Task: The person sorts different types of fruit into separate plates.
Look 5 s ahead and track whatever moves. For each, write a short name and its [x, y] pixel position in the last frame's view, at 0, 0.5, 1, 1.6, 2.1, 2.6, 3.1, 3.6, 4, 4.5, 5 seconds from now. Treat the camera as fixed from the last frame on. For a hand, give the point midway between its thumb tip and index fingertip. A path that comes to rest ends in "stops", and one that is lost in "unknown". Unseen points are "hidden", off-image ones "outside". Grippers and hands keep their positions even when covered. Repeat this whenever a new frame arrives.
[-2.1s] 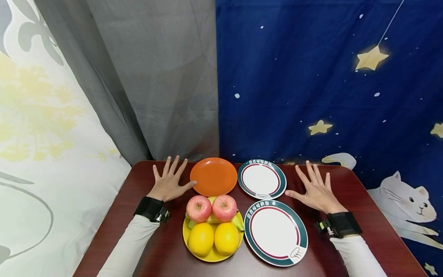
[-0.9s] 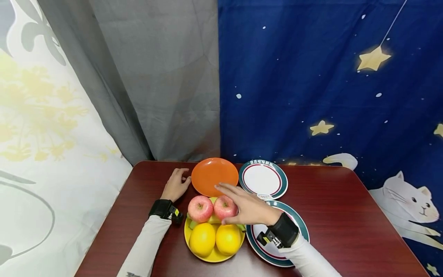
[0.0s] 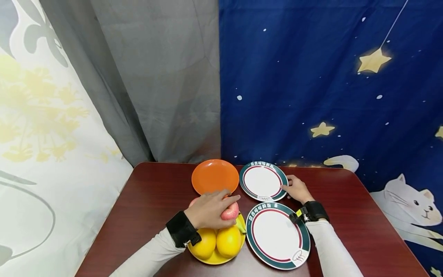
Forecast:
red apple: [229, 211] [229, 210] [252, 176] [267, 165] [265, 173] [260, 170] stops
red apple: [197, 205] [197, 205] [197, 205] [197, 205] [197, 205] [197, 205] [197, 205] [206, 211] [205, 205] [260, 159] [281, 175]
left hand: [241, 210] [241, 213] [266, 181] [276, 168] [273, 175] [281, 156] [224, 194] [218, 212] [216, 206] [271, 164] [292, 178]

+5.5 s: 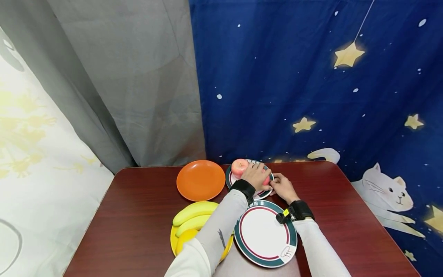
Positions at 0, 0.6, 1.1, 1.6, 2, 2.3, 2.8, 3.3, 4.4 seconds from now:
yellow orange: [216, 245] [216, 245] [216, 245] [216, 245] [217, 244] [217, 243] [247, 221] [275, 228] [275, 230]
left hand: [273, 181] [261, 165] [235, 209] [233, 234] [233, 247] [231, 248] [261, 225] [286, 231] [236, 232]
right hand: [275, 178] [280, 187] [284, 204] [283, 209] stops

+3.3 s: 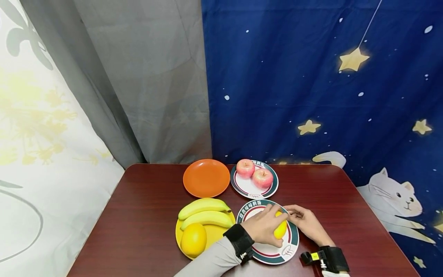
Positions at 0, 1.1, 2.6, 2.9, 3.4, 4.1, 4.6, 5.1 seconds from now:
yellow orange: [194, 239] hidden [229, 219] [258, 216] [261, 222] [253, 220] stops
yellow banana: [206, 218] [206, 218] [206, 218] [206, 218] [206, 218] [206, 218] [206, 218] [195, 223]
left hand: [289, 230] [240, 227] [244, 222] [270, 221] [273, 225] [263, 201] [187, 165] [184, 176]
right hand: [287, 212] [287, 212] [287, 212] [287, 212] [287, 212] [298, 201] [220, 216] [205, 227]

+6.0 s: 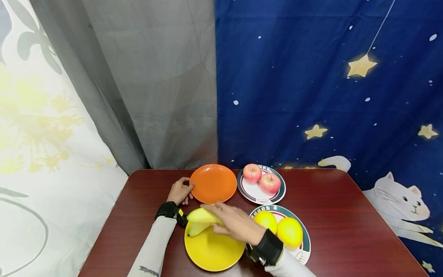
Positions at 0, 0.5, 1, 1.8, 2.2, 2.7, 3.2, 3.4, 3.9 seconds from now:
yellow banana: [209, 216] [203, 169] [206, 176] [211, 175] stops
yellow banana: [202, 226] [202, 226] [202, 226] [202, 226] [209, 218] [209, 219] [207, 199] [205, 180] hidden
right hand: [210, 215] [205, 172] [208, 178] [201, 188] [207, 218] [211, 221] [210, 201] [207, 184] unknown

